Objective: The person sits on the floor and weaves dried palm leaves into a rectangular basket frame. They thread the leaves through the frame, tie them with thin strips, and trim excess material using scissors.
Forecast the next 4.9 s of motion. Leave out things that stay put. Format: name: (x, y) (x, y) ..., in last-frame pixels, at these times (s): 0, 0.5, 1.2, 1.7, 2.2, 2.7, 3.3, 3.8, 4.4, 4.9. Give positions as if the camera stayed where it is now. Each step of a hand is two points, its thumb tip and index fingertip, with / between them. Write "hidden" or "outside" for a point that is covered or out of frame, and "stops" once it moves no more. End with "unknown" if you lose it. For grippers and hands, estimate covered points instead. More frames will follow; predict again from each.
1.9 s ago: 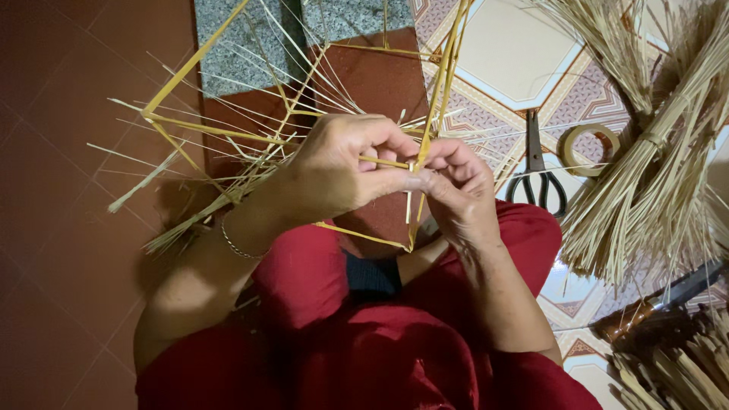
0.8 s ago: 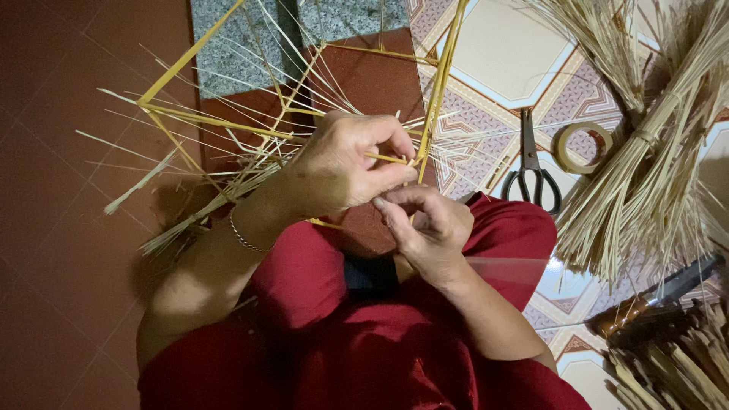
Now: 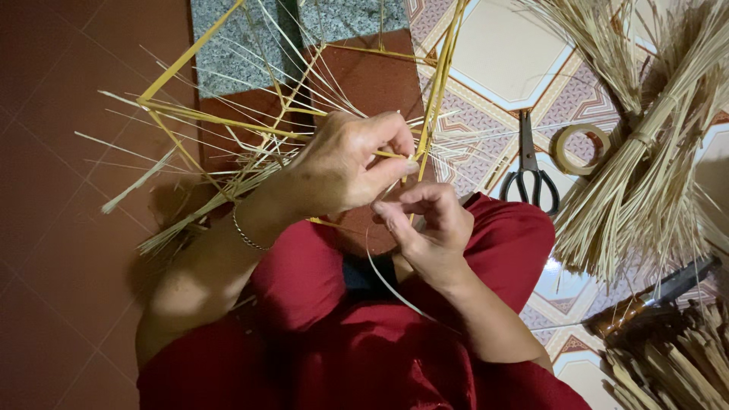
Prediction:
yellow stick basket frame: (321, 112) (320, 109) (316, 113) (314, 115) (310, 113) (308, 112) (298, 102) (267, 107) (255, 111) (244, 114)
thin pale tying strip: (371, 260) (394, 251) (364, 253) (386, 264) (391, 266) (392, 263) (369, 261) (340, 280) (300, 307) (304, 307)
left hand: (410, 161)/(397, 154) (403, 169)/(395, 158) (401, 174)/(399, 165) (401, 165)/(392, 162) (406, 165)/(394, 156) (397, 164)/(388, 157) (387, 173)/(355, 163) (352, 196)/(337, 185) (319, 191)/(307, 186) (318, 188)/(307, 181)
right hand: (385, 207)/(408, 198) (411, 200)/(421, 169) (394, 212)/(384, 187) (414, 189)/(402, 169) (430, 198)/(407, 161) (426, 204)/(402, 167) (409, 208)/(393, 174) (380, 210)/(354, 176) (360, 209)/(333, 180) (374, 210)/(364, 201)

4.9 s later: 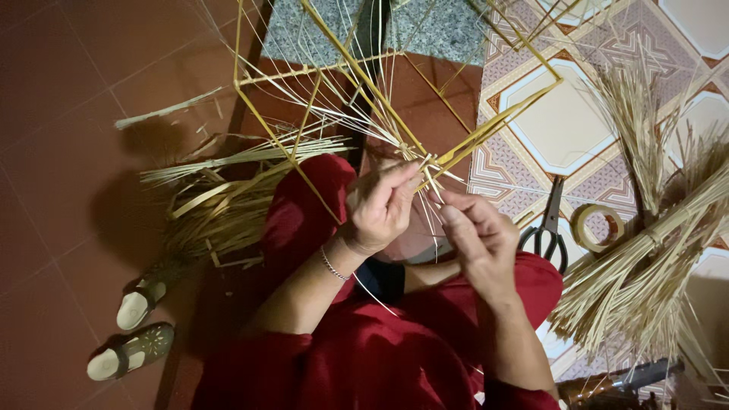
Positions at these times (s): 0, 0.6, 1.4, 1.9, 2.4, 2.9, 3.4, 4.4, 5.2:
thin pale tying strip: (355, 276) (371, 238) (415, 252) (397, 276) (230, 275) (228, 236) (255, 261) (410, 196) (358, 243)
left hand: (416, 173)/(413, 162) (424, 171)/(415, 161) (415, 162)/(410, 149) (410, 153)/(407, 145) (388, 136)/(398, 143) (392, 145)/(381, 144) (399, 150)/(409, 149) (402, 171)/(397, 167) (383, 152)/(389, 154)
right hand: (447, 211)/(439, 200) (480, 192)/(490, 201) (429, 313)/(423, 302) (440, 351)/(429, 324) (418, 322)/(383, 306) (417, 165)/(412, 137) (408, 171)/(403, 133) (416, 212)/(415, 206) (404, 315)/(395, 303)

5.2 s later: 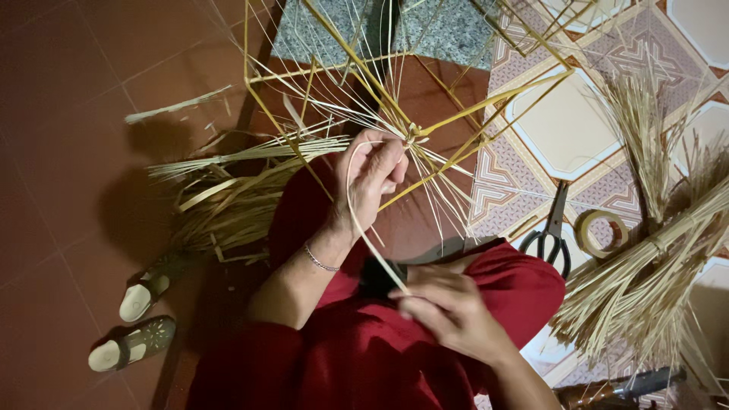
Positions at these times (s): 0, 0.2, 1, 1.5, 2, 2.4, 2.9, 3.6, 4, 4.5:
thin pale tying strip: (364, 237) (380, 273) (299, 285) (272, 284) (250, 247) (379, 223) (408, 228) (300, 319) (298, 282) (297, 295)
left hand: (392, 147)/(398, 149) (395, 141)/(402, 150) (399, 137)/(407, 148) (382, 182)/(388, 205) (308, 171)/(355, 184) (384, 197)/(384, 173) (414, 205)/(399, 168) (372, 135)/(390, 153) (392, 149)/(413, 152) (396, 177)/(400, 171)
right hand: (408, 309)/(400, 297) (449, 383)/(425, 346) (408, 175)/(412, 156) (416, 174)/(430, 176) (420, 171)/(431, 178) (421, 171)/(438, 186) (402, 247)/(415, 208) (388, 309)/(396, 302) (414, 166)/(403, 148) (425, 160)/(437, 171)

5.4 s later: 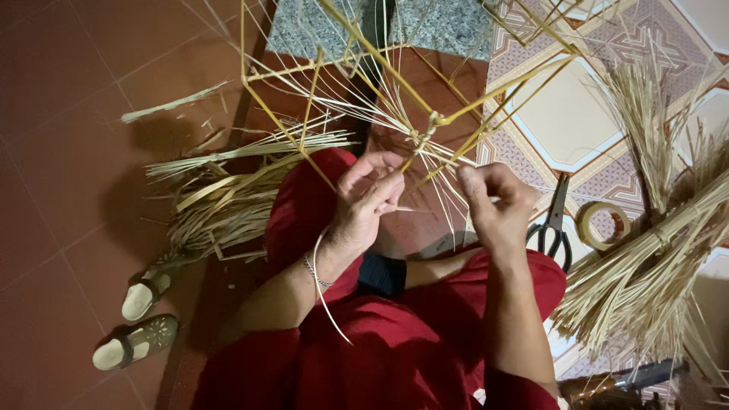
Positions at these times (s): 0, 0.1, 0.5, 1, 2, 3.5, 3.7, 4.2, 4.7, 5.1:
yellow stick basket frame: (401, 68) (398, 66) (393, 60) (398, 61) (394, 67) (395, 71) (396, 73) (388, 87) stops
thin pale tying strip: (319, 239) (320, 222) (448, 191) (298, 281) (280, 290) (225, 141) (225, 130) (223, 149) (413, 310) (260, 250)
left hand: (396, 178)/(399, 168) (390, 173)/(389, 162) (376, 168)/(370, 151) (367, 155)/(380, 152) (384, 202)/(378, 187) (436, 130)/(427, 162) (435, 138)/(446, 144) (375, 251)/(371, 228) (395, 343)/(420, 307) (254, 253)/(268, 247)
right hand: (467, 173)/(468, 187) (472, 184)/(465, 201) (500, 228)/(495, 221) (350, 342)/(352, 322) (390, 170)/(394, 167) (397, 182)/(401, 181) (395, 183)/(400, 186) (387, 181)/(391, 192) (388, 178)/(391, 182) (397, 171)/(392, 173)

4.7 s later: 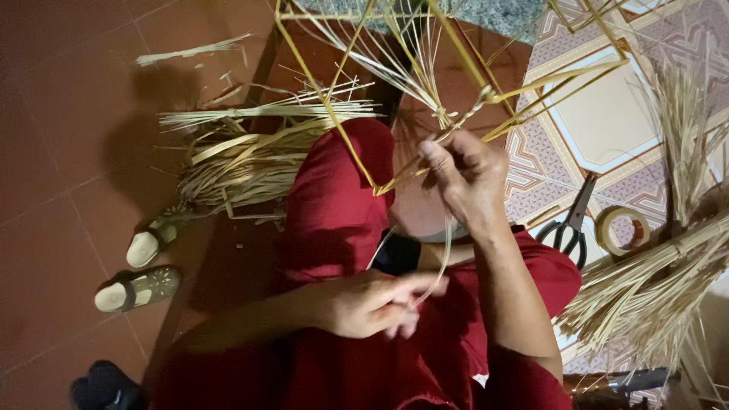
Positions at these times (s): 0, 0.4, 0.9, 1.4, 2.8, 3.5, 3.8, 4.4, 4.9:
yellow stick basket frame: (439, 48) (440, 48) (442, 41) (454, 36) (513, 22) (545, 7) (543, 9) (545, 11) (533, 14)
thin pale tying strip: (433, 285) (282, 204) (292, 124) (275, 165) (480, 142) (384, 214) (372, 214) (354, 195) (514, 177)
left hand: (410, 315)/(439, 283) (274, 207)/(288, 204) (305, 120)/(302, 112) (405, 186)/(393, 129) (467, 117)/(463, 113) (500, 86)/(505, 65) (502, 79)/(479, 1) (506, 71)/outside (506, 63)/(495, 27)
right hand: (426, 145)/(427, 150) (437, 139)/(430, 140) (420, 150)/(432, 139) (431, 145)/(444, 131) (472, 160)/(470, 149) (391, 270)/(392, 254) (502, 130)/(512, 109) (505, 108)/(517, 81) (504, 104)/(507, 95)

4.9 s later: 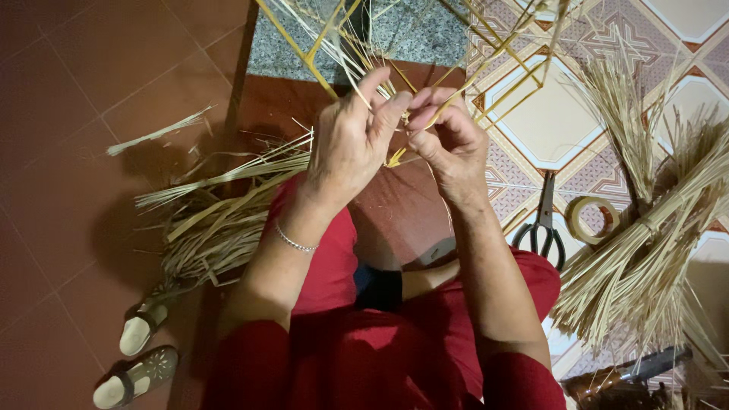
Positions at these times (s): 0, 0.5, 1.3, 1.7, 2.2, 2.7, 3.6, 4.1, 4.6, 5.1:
yellow stick basket frame: (412, 57) (411, 57) (418, 54) (424, 53) (431, 50) (433, 52) (437, 53) (437, 57) (435, 55) (431, 58)
thin pale tying strip: (439, 194) (366, 46) (431, 140) (446, 125) (423, 202) (257, 136) (411, 126) (342, 87) (405, 170) (443, 165)
left hand: (402, 99)/(387, 72) (402, 84)/(388, 91) (416, 164)/(407, 134) (427, 139)/(423, 119) (432, 135)/(432, 111) (425, 101)/(414, 91) (442, 138)/(430, 113) (435, 121)/(438, 109) (434, 128)/(425, 119) (411, 155)/(426, 131)
right hand: (410, 134)/(414, 124) (417, 130)/(418, 123) (432, 115)/(435, 104) (445, 135)/(437, 126) (418, 232)/(412, 209) (448, 151)/(445, 142) (434, 137)/(434, 118) (388, 179)/(398, 142) (399, 188)/(381, 198) (451, 181)/(439, 180)

